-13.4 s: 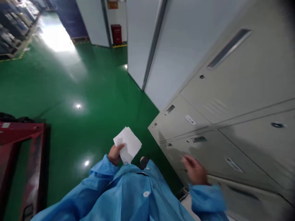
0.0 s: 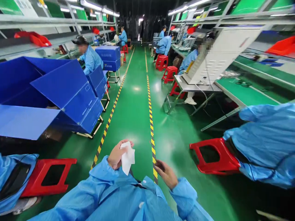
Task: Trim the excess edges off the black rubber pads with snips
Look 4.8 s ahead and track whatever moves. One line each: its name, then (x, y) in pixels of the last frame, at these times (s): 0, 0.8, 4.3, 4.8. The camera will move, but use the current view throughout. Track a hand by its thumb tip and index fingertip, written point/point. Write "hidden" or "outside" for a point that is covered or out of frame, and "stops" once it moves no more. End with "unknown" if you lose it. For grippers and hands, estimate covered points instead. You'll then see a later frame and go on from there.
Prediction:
white paper tissue: (128, 157) (151, 74) hidden hidden
left hand: (130, 146)/(128, 141) (146, 69)/(148, 74) unknown
right hand: (154, 169)/(156, 163) (154, 72)/(154, 75) (136, 44)/(136, 45) unknown

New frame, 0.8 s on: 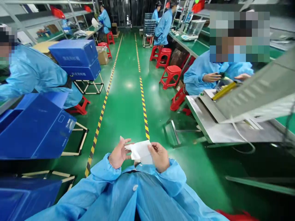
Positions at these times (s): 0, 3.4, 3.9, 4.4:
white paper tissue: (141, 152) hidden hidden (106, 21)
right hand: (147, 145)/(148, 146) (119, 32)/(120, 33) unknown

